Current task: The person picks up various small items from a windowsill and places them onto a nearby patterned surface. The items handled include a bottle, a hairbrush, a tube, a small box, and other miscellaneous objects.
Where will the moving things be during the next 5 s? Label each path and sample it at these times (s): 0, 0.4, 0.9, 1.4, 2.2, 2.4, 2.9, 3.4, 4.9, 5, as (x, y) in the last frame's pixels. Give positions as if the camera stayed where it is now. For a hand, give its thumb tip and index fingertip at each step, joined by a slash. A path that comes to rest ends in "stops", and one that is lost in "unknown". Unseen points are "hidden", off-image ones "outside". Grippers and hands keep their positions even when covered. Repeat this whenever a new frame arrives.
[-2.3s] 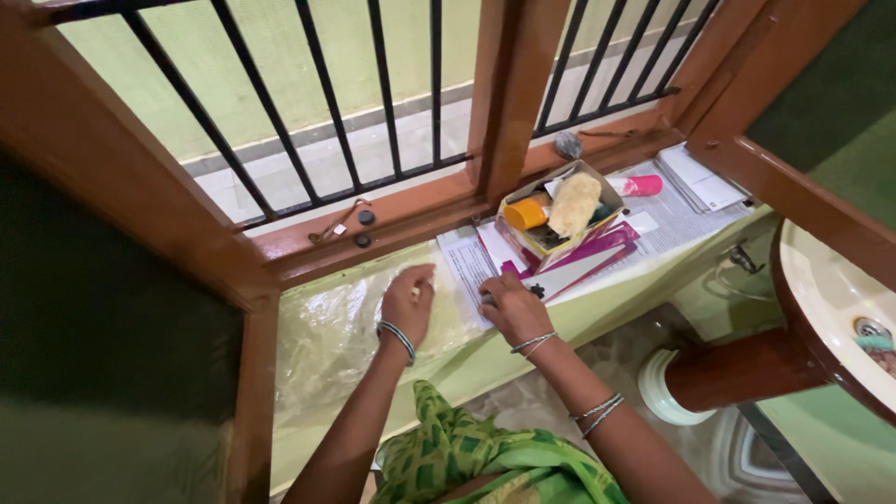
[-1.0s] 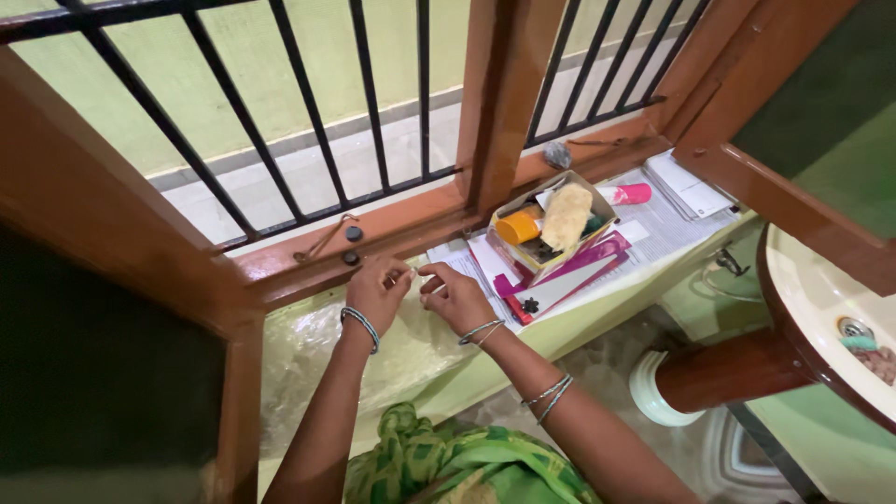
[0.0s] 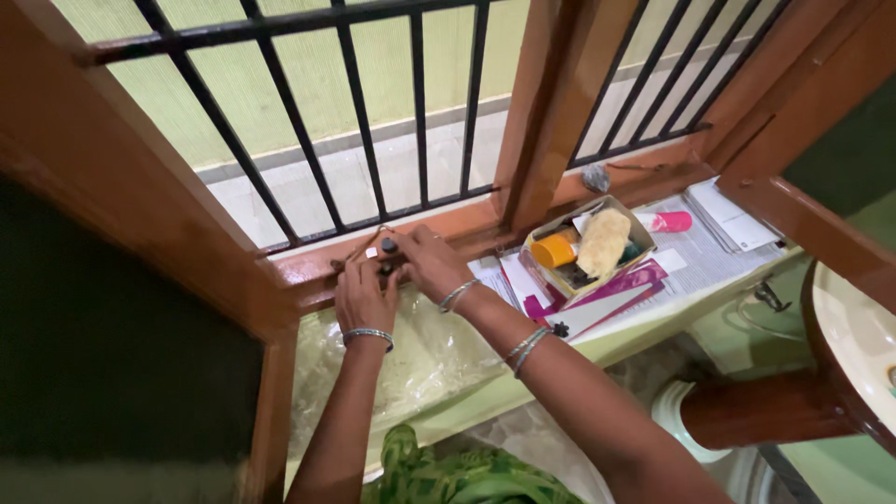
larger round black cap: (388, 245) (423, 279) (469, 323) (577, 401) outside outside outside outside outside outside
smaller round black cap: (384, 267) (382, 273) (416, 284) (609, 405) hidden hidden hidden hidden outside outside
left hand: (396, 274)/(377, 266) (392, 277)/(372, 270) (422, 292)/(407, 285) (614, 419)/(614, 393) outside outside outside outside outside (870, 473)/(884, 450)
right hand: (406, 269)/(393, 240) (403, 265)/(401, 247) (464, 336)/(470, 314) (614, 428)/(609, 413) outside outside outside outside outside outside

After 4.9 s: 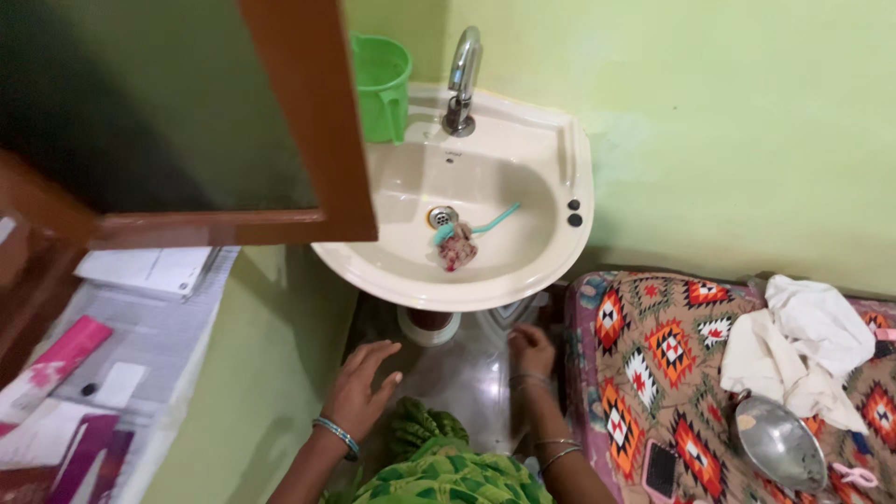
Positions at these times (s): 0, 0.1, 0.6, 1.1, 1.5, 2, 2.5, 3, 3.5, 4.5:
left hand: (397, 376)/(394, 344) (377, 398)/(375, 365) outside outside outside outside outside outside outside/(431, 501) outside
right hand: (515, 332)/(517, 323) (482, 356)/(481, 345) (312, 449)/(313, 435) outside/(219, 487) outside outside outside outside outside outside

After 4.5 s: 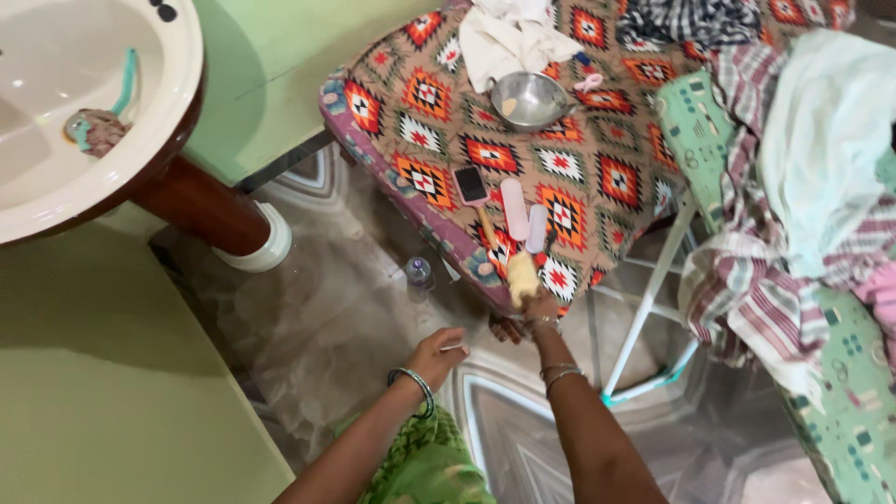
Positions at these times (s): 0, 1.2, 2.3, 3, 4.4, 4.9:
beige loofah sponge: (522, 277) (521, 237) stops
white card of black hairpins: outside outside outside outside (158, 466) (391, 365)
left hand: (465, 351)/(462, 332) outside outside outside (122, 477)/(138, 453) (339, 374)/(334, 352)
right hand: (520, 287)/(527, 286) (100, 501)/(88, 486) outside outside (195, 436)/(196, 413) (423, 367)/(424, 357)

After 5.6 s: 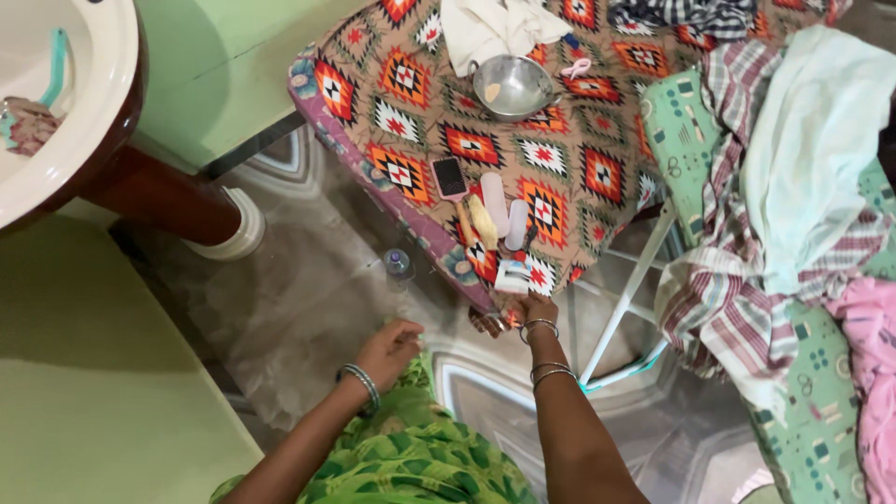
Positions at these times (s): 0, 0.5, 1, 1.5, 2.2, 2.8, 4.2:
white card of black hairpins: (514, 277) (549, 263) stops
orange Lakme carton: outside outside outside outside outside outside (423, 453)
left hand: (419, 345)/(420, 332) (356, 365)/(352, 349) (127, 460)/(112, 431) outside outside outside (440, 379)/(441, 384)
right hand: (522, 291)/(525, 283) (438, 321)/(434, 314) (187, 335)/(180, 327) outside outside outside outside

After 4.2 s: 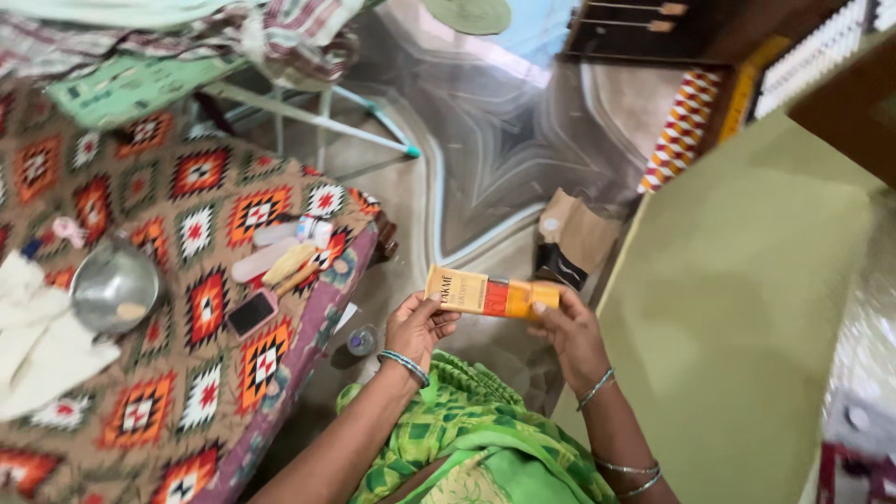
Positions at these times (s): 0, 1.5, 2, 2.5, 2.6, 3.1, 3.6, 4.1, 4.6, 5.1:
orange Lakme carton: (493, 295) (204, 245) (230, 208) stops
left hand: (434, 297)/(438, 296) (163, 222)/(150, 221) (279, 277)/(280, 274) (419, 280)/(431, 278) (461, 308)/(473, 309) outside/(663, 499) outside outside outside outside
right hand: (541, 305)/(535, 287) (214, 250)/(209, 245) (295, 274)/(294, 269) (430, 290)/(432, 283) (477, 313)/(479, 304) outside outside outside outside outside

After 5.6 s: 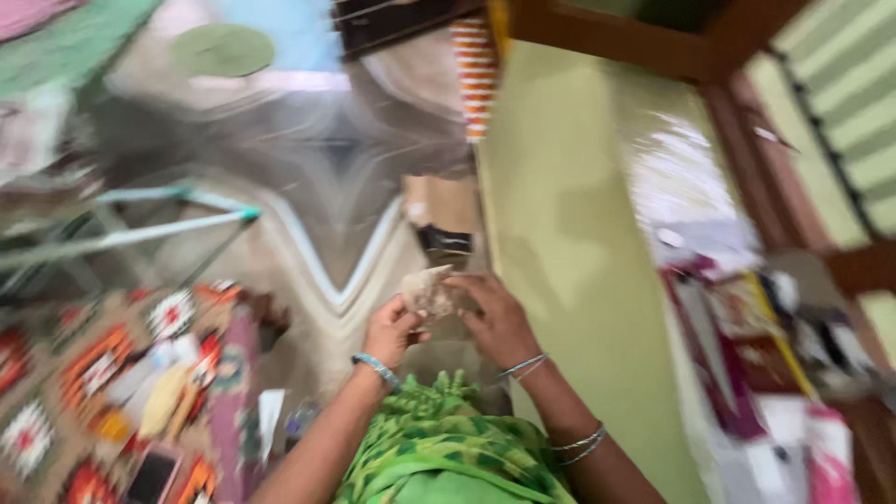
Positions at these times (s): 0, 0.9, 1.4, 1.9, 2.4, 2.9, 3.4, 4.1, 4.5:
small translucent packet: (427, 293) outside (86, 477) hidden hidden hidden hidden hidden hidden
open yellow and maroon cardboard box of odds and ends: (798, 329) (798, 329) (798, 329) (798, 329) (798, 329) (798, 329) (798, 329) (798, 329) (780, 334)
left hand: (420, 313)/(425, 303) outside (183, 428)/(186, 421) (402, 349)/(411, 323) (657, 409)/(686, 365) (696, 395)/(718, 360) (679, 312)/(703, 303) (719, 256)/(755, 249) (773, 280)/(793, 277)
right hand: (461, 313)/(448, 278) (124, 464)/(107, 457) (191, 416)/(176, 407) (399, 347)/(398, 319) (722, 388)/(740, 365) (830, 414)/(850, 398) (867, 381)/outside (762, 404)/(791, 420) (725, 358)/(743, 392)

